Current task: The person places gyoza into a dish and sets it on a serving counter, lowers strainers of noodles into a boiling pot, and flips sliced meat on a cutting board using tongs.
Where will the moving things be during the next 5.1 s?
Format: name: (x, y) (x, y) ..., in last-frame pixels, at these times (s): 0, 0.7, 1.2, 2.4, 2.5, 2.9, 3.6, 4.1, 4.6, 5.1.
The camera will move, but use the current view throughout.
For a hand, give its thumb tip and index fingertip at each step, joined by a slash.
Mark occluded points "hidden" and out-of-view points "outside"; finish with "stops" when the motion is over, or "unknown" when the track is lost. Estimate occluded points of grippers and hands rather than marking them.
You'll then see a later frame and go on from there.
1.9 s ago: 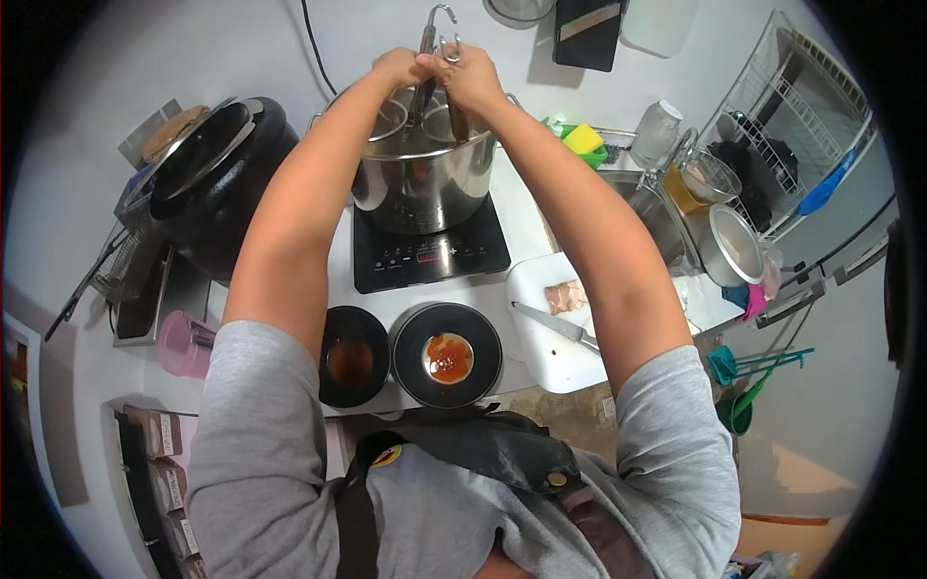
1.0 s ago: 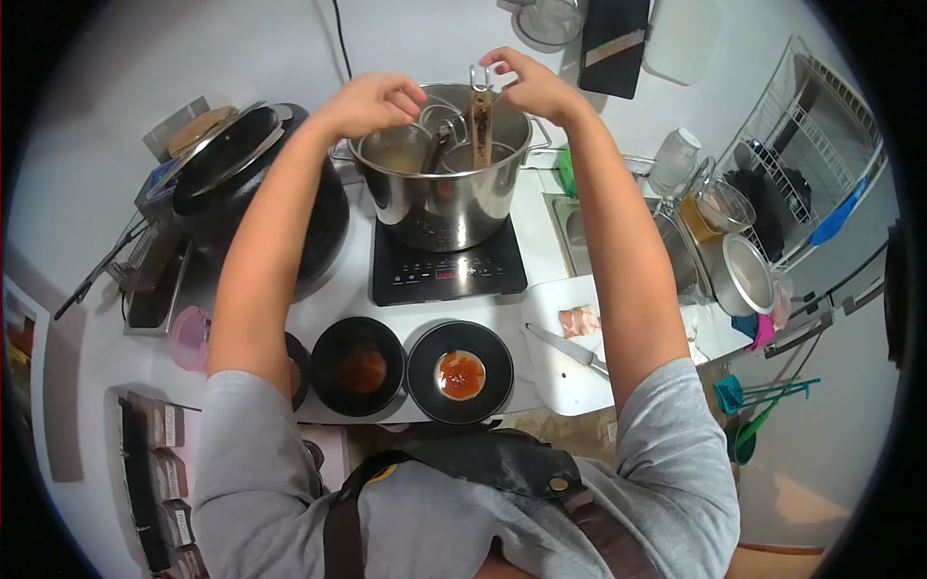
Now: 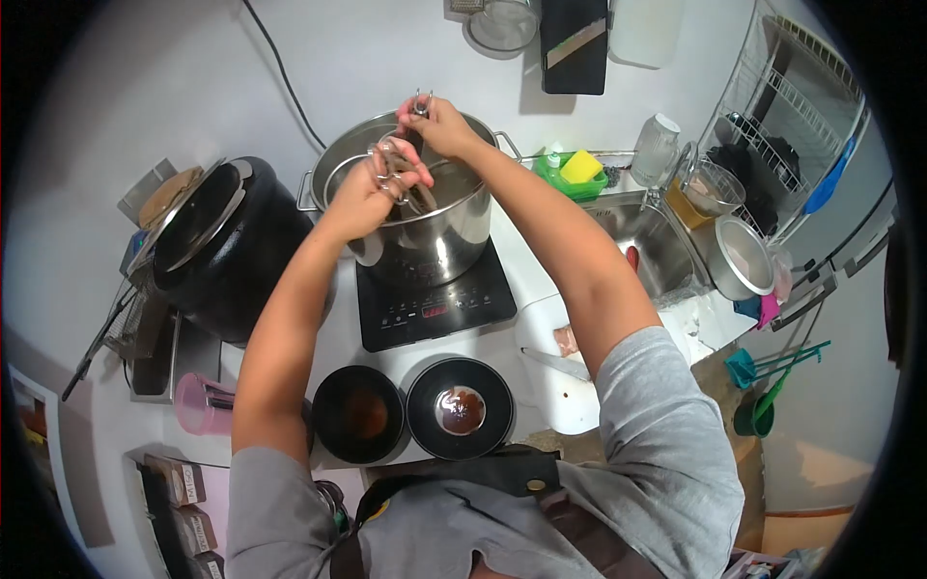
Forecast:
noodle strainer with wooden handle: (435, 191) (427, 193) (424, 195) (384, 203) (390, 198) (390, 198) (390, 198) (390, 198) hidden hidden
noodle strainer with dark handle: (348, 179) (361, 199) (371, 186) (371, 167) (371, 167) (371, 167) (371, 167) hidden hidden hidden
noodle strainer with black handle: (416, 138) (417, 148) (427, 150) (449, 167) (466, 155) stops
steel pot lid with brown oven mitt: (167, 207) (167, 207) (167, 207) (167, 207) (167, 207) (180, 201) (166, 195) (366, 125) (398, 151) (403, 155)
left hand: (413, 173)/(413, 158) (350, 155)/(370, 156) (347, 220)/(351, 200) (280, 152)/(247, 141) (223, 152)/(201, 146) (176, 191)/(173, 196) (155, 180)/(151, 163) (363, 96)/(374, 70) (399, 128)/(398, 108) (414, 117)/(406, 98)
right hand: (401, 117)/(397, 114) (416, 61)/(432, 79) (455, 90)/(470, 100) (471, 146)/(500, 119) (496, 168)/(518, 127) (597, 323)/(609, 285) (593, 413)/(606, 387) (674, 423)/(684, 397) (715, 444)/(720, 430) (707, 430)/(711, 415)

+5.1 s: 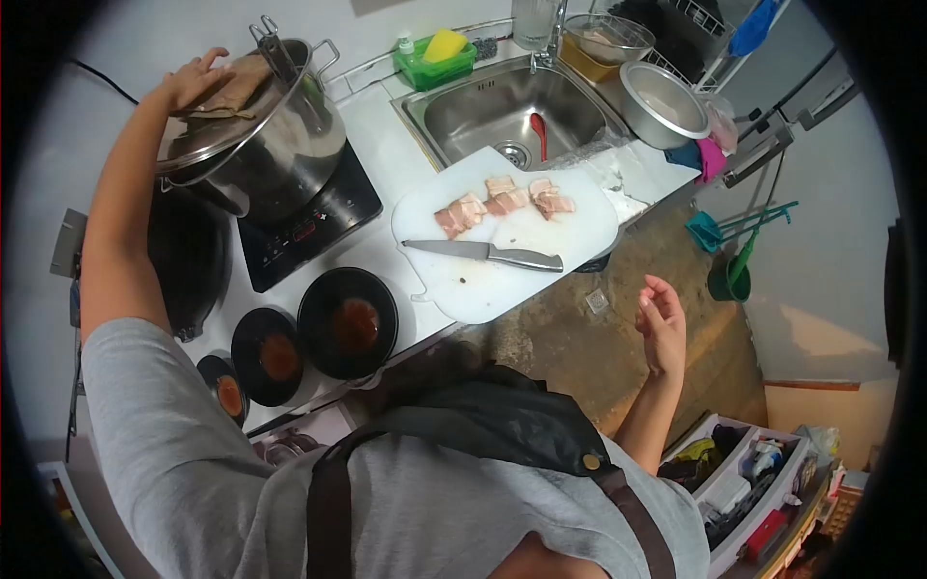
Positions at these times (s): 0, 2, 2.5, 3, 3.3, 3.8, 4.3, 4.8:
steel pot lid with brown oven mitt: (225, 104) (222, 104) (222, 104) (223, 102) (223, 114) (194, 121) (181, 137) (181, 137)
left hand: (226, 67)/(223, 53) (181, 114)/(195, 84) (177, 108)/(188, 76) (177, 109)/(182, 90) (176, 129)/(163, 125) (130, 145)/(125, 113) (382, 441)/(377, 438) (420, 434)/(422, 432)
right hand: (643, 298)/(648, 278) (561, 260)/(562, 239) (564, 268)/(566, 247) (566, 273)/(568, 253) (565, 274)/(566, 256) (555, 278)/(556, 263) (508, 370)/(516, 371) (607, 431)/(606, 434)

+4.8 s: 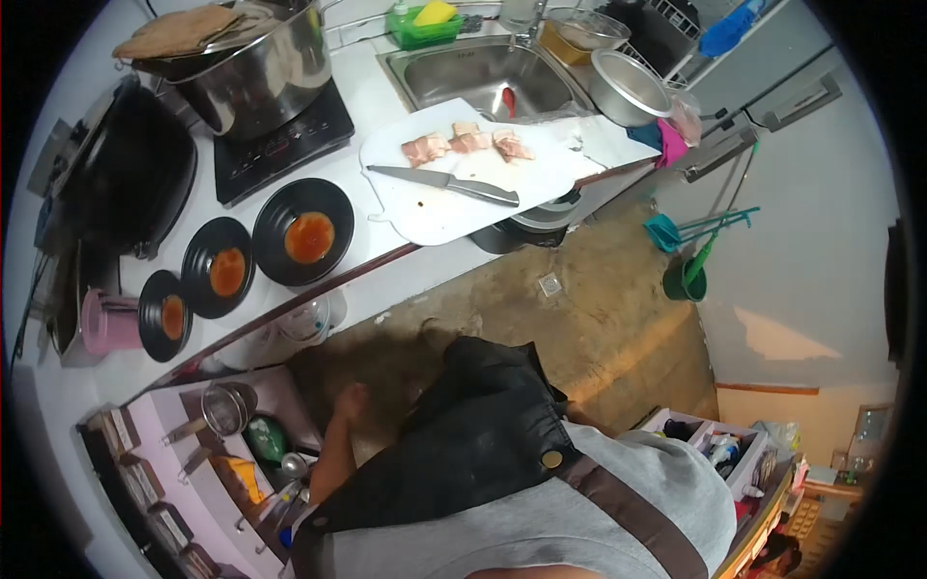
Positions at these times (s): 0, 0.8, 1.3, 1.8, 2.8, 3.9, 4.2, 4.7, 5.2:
metal tongs: (120, 305) (120, 305) (120, 305) (120, 305) (120, 305) (98, 138) (427, 65) (413, 117) (391, 130)
left hand: (363, 388)/(365, 387) (433, 339)/(428, 337) (408, 237)/(428, 234) (396, 244)/(417, 238) (399, 395)/(399, 400) (349, 446)/(352, 446) (303, 427)/(307, 428) (373, 370)/(375, 369) (399, 391)/(403, 393)
right hand: (559, 400)/(558, 403) (572, 292)/(569, 291) (601, 227)/(600, 229) (563, 180)/(563, 174) (352, 146)/(350, 145) (101, 126)/(102, 120) (445, 31)/(447, 49) (416, 80)/(417, 86) (383, 97)/(387, 103)

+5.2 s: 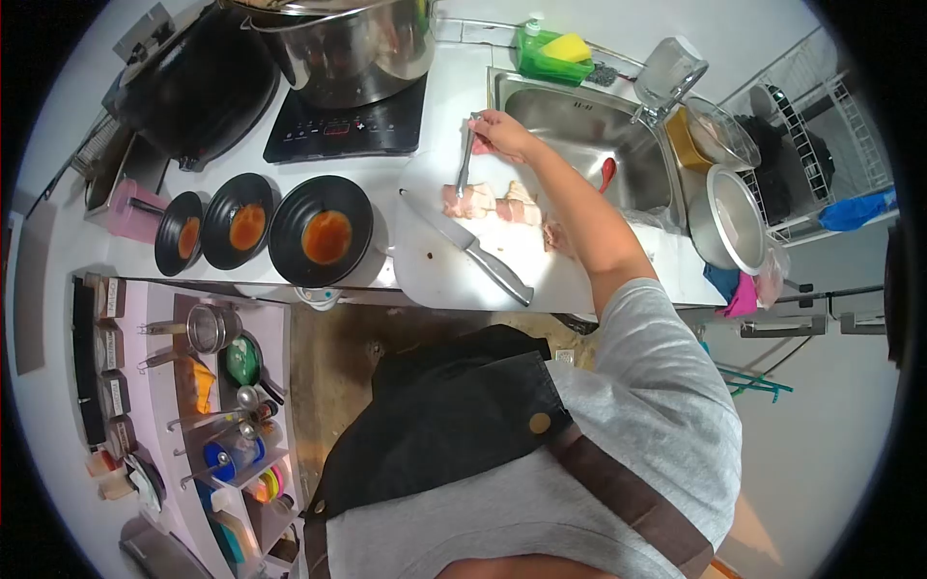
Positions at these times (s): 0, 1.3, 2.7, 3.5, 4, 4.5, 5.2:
metal tongs: (466, 156) (548, 151) (565, 181) (579, 170) (593, 200) (599, 228) (601, 220)
left hand: (361, 397)/(364, 400) (368, 378)/(372, 381) (367, 384)/(368, 388) (372, 382)/(373, 388) (376, 373)/(376, 380) (373, 385)/(372, 388) (376, 378)/(377, 383)
right hand: (467, 121)/(470, 128) (560, 123)/(559, 124) (589, 156)/(588, 163) (604, 147)/(608, 145) (624, 183)/(624, 182) (632, 217)/(636, 208) (635, 214)/(641, 206)

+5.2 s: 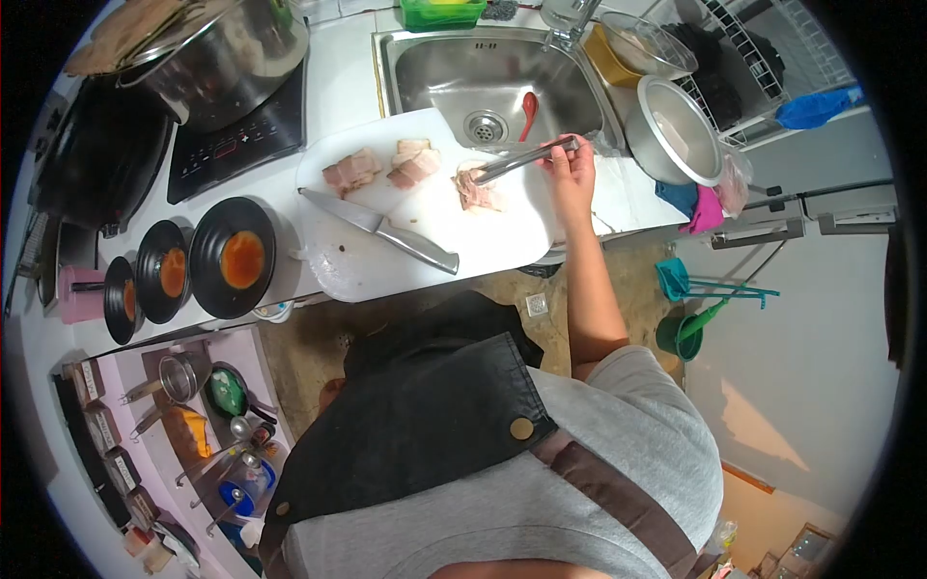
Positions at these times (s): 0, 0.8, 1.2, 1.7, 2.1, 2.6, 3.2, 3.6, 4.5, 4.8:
metal tongs: (521, 161) (505, 162) (519, 164) (354, 262) stops
left hand: (343, 377)/(346, 382) (343, 384)/(349, 390) (339, 387)/(342, 390) (322, 392)/(326, 393) (291, 379)/(299, 381) (284, 373)/(290, 369) (263, 379)/(268, 377) (297, 419)/(298, 413) (289, 424)/(289, 418) (273, 426)/(274, 423)
right hand: (556, 146)/(562, 135) (541, 141)/(544, 131) (560, 148)/(567, 139) (376, 285)/(399, 294) (353, 320)/(367, 323) (443, 348)/(450, 352) (387, 331)/(394, 326) (386, 361)/(388, 354) (390, 384)/(392, 384) (384, 395)/(387, 392)

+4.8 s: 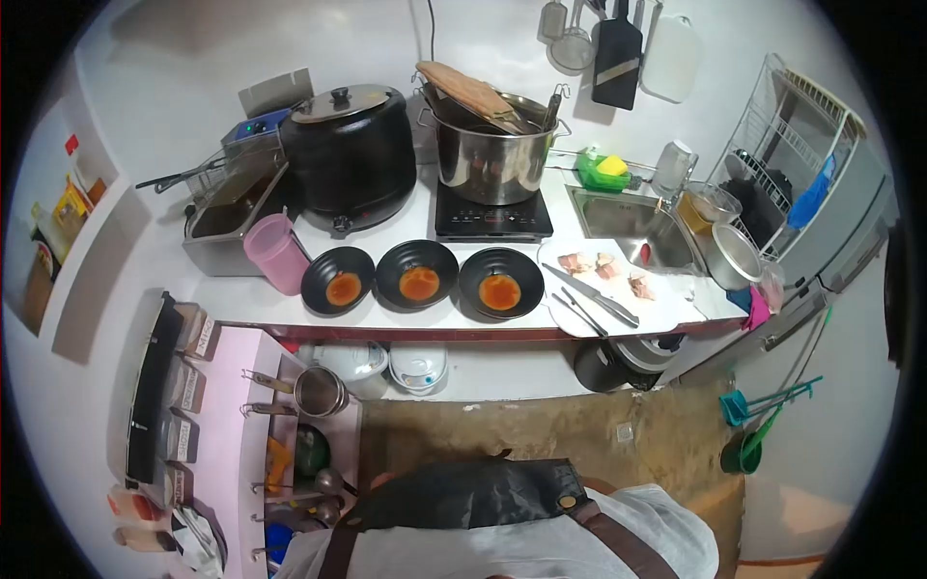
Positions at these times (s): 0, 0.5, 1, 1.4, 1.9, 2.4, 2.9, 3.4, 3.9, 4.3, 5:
left hand: (400, 473)/(397, 474) (399, 459)/(398, 459) (403, 473)/(400, 468) (416, 462)/(413, 455) (433, 384)/(420, 351) (316, 304)/(331, 308) (360, 302)/(394, 306) (411, 326)/(399, 297) (431, 371)/(422, 320) (439, 359)/(421, 319) (443, 350)/(422, 318)
right hand: (528, 459)/(528, 459) (517, 467)/(519, 464) (518, 468)/(521, 467) (507, 456)/(510, 453) (501, 378)/(515, 355) (530, 300)/(518, 299) (534, 297)/(521, 292) (501, 327)/(511, 307) (446, 362)/(462, 321) (444, 362)/(461, 322) (455, 356)/(466, 322)

